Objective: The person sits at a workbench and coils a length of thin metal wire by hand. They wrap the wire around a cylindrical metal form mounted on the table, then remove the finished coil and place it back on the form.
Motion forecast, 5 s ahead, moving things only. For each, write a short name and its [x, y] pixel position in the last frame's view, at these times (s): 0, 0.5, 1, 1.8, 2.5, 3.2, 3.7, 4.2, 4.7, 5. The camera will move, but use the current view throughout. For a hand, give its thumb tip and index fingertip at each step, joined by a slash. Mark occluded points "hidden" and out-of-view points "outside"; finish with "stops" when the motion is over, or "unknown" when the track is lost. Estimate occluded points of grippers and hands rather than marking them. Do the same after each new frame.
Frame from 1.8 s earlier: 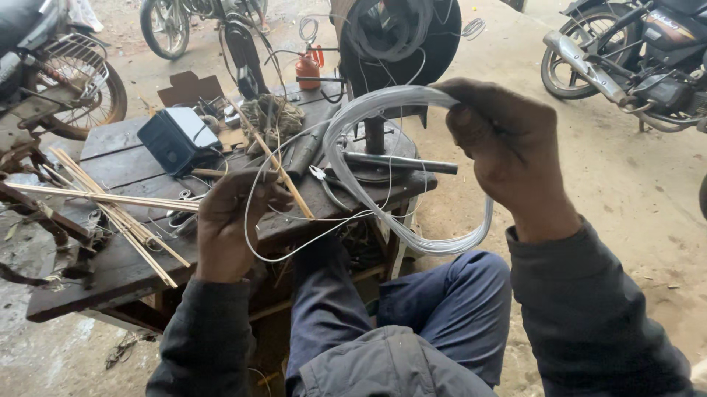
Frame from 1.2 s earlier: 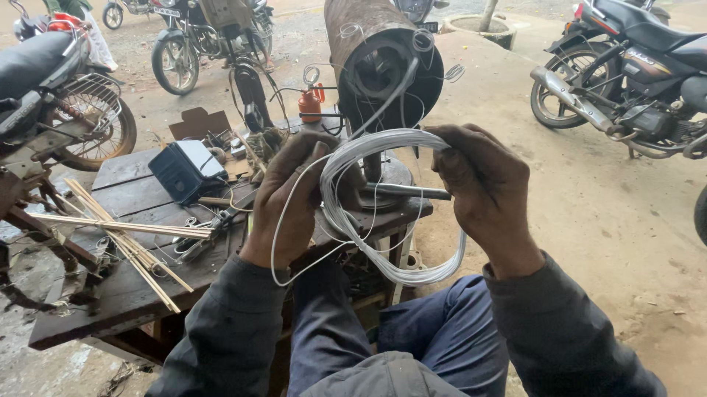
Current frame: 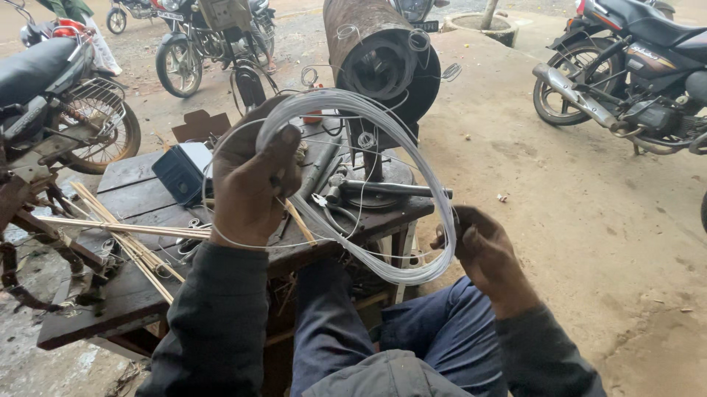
coil of thin white wire: [358, 187] [384, 189] [409, 184] [414, 197] [430, 188] [412, 181] [430, 209] [435, 245] [437, 271] [436, 235]
left hand: [292, 132]/[293, 100] [312, 141]/[307, 105] [318, 173]/[304, 90] [382, 164]/[367, 88] [364, 258]/[354, 212] [420, 230]/[394, 161] [437, 281]/[418, 197] [439, 292]/[427, 268] [433, 309]/[420, 277] [405, 248]/[408, 253]
right hand: [471, 232]/[445, 209] [455, 239]/[453, 235] [502, 203]/[509, 189] [436, 155]/[436, 132] [479, 134]/[459, 134] [430, 146]/[418, 150] [456, 157]/[446, 168] [428, 244]/[448, 180] [518, 353]/[439, 251] [447, 231]/[459, 192]

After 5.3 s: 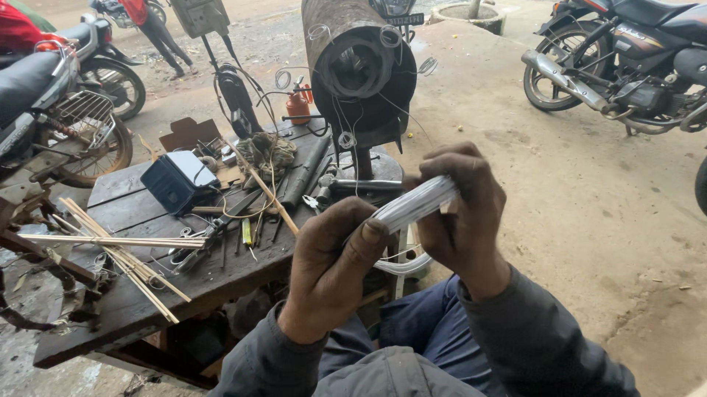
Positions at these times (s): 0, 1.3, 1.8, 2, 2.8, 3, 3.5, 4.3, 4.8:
coil of thin white wire: [411, 215] [498, 173] [477, 173] [465, 175] [444, 190] [441, 194] [448, 196] [440, 203] [432, 205]
left hand: [382, 226]/[397, 233] [424, 254]/[417, 236] [402, 245]/[393, 228] [397, 241]/[382, 229] [363, 234]/[371, 225] [358, 232]/[373, 228] [379, 250]/[401, 248] [389, 254]/[380, 231] [384, 263]/[396, 245]
right hand: [419, 175]/[432, 165] [553, 96]/[522, 117] [551, 97]/[533, 89] [525, 94]/[521, 90] [501, 105]/[488, 99] [491, 101]/[480, 92] [489, 103]/[477, 96] [484, 116]/[475, 134] [462, 108]/[456, 127]

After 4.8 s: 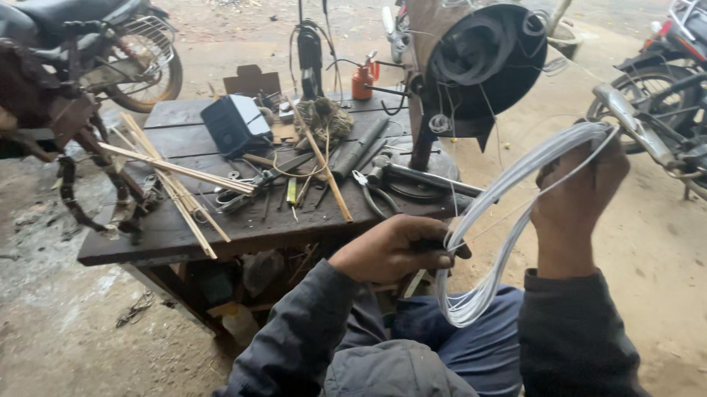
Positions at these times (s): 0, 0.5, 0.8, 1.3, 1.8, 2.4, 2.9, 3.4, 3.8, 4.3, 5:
coil of thin white wire: [515, 215] [512, 205] [510, 204] [510, 214] [506, 224] [472, 231] [489, 266] [515, 297] [603, 319] [574, 310] [525, 292]
left hand: [448, 260]/[461, 245] [439, 234]/[424, 229] [418, 236]/[413, 230] [404, 242]/[408, 237] [436, 281]/[436, 274] [437, 262]/[437, 246] [503, 268]/[498, 265] [566, 319]/[557, 301] [450, 190]/[458, 190] [449, 152]/[459, 151] [393, 191]/[402, 191]
right hand: [580, 123]/[565, 140] [589, 123]/[579, 111] [592, 124]/[588, 100] [586, 126]/[571, 149] [570, 138]/[552, 149] [504, 156]/[507, 158] [478, 202]/[510, 162] [532, 193]/[533, 197] [686, 174]/[619, 195] [609, 160]/[562, 188] [520, 142]/[484, 170]

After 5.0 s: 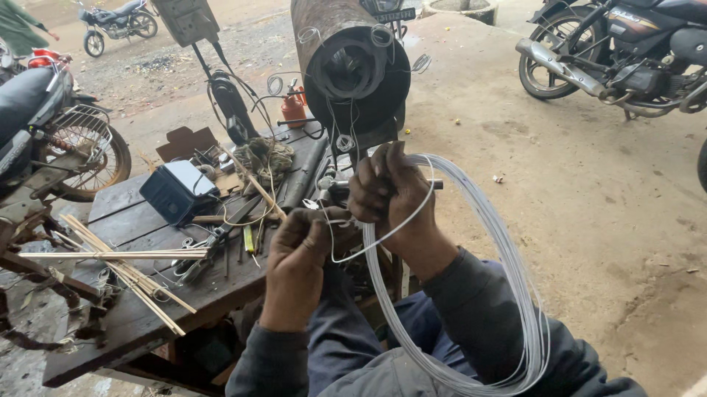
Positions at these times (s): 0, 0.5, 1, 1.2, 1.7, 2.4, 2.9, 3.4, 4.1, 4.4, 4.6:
coil of thin white wire: [455, 276] [440, 288] [406, 285] [402, 278] [396, 266] [410, 249] [404, 259] stops
left hand: [314, 219]/[322, 215] [322, 206]/[313, 205] [330, 192]/[333, 189] [328, 181]/[333, 183] [369, 183]/[359, 184] [391, 197]/[380, 211] [396, 203]/[387, 208] [398, 212]/[390, 217] [395, 193]/[399, 204] [398, 196]/[393, 205] [399, 197]/[394, 200]
right hand: [406, 139]/[387, 174] [399, 164]/[363, 167] [384, 199]/[340, 165] [382, 206]/[344, 159] [401, 210]/[387, 164] [424, 222]/[420, 208] [423, 225]/[412, 208] [422, 228]/[411, 215] [416, 239]/[428, 223] [403, 234]/[417, 224] [404, 231]/[418, 218]

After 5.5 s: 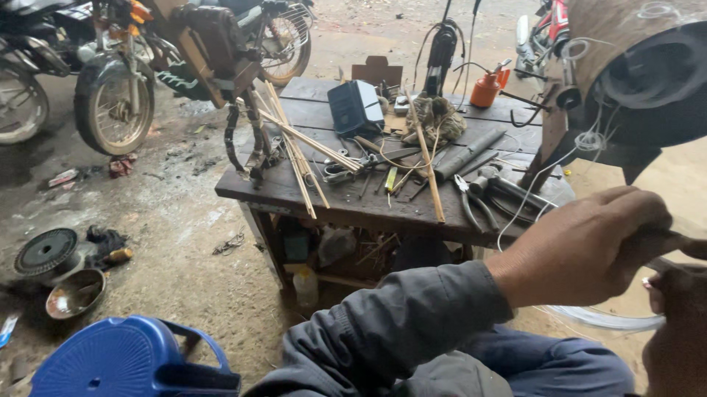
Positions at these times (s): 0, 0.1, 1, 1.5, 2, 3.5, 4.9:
coil of thin white wire: [624, 300] [605, 303] [593, 330] [608, 315] [635, 326] [677, 298] [700, 313]
left hand: [671, 245]/[654, 234] [652, 258]/[652, 238] [653, 269]/[645, 259] [650, 272]/[643, 274] [644, 296]/[651, 290] [539, 172]/[562, 177] [642, 196]/[670, 120]
right hand: [662, 284]/[654, 289] [653, 279]/[647, 284] [650, 284]/[644, 292] [665, 295]/[674, 295] [675, 289]/[684, 281] outside outside

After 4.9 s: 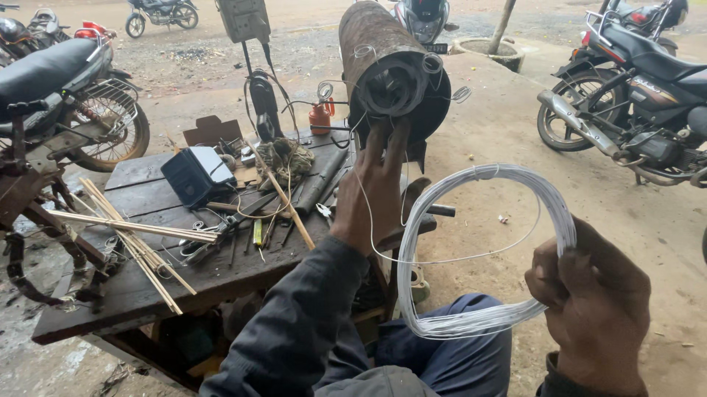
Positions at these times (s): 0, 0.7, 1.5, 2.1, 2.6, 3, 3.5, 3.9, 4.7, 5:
coil of thin white wire: [486, 251] [504, 258] [456, 226] [438, 232] [430, 219] [426, 228] [423, 234] [426, 221] [428, 237] [427, 241]
left hand: [419, 182]/[404, 123] [419, 182]/[424, 142] [397, 165]/[430, 156] [436, 191]/[452, 135] [400, 176]/[399, 114] [403, 186]/[411, 121] [398, 189]/[405, 131] [399, 184]/[394, 112] [432, 197]/[440, 145] [433, 203]/[443, 160]
right hand: [572, 248]/[563, 218] [580, 246]/[571, 217] [519, 193]/[508, 171] [485, 204]/[486, 174] [481, 342]/[537, 226] [485, 234]/[500, 204] [483, 246]/[483, 226] [453, 359]/[527, 236] [446, 336]/[489, 266] [457, 340]/[486, 275]

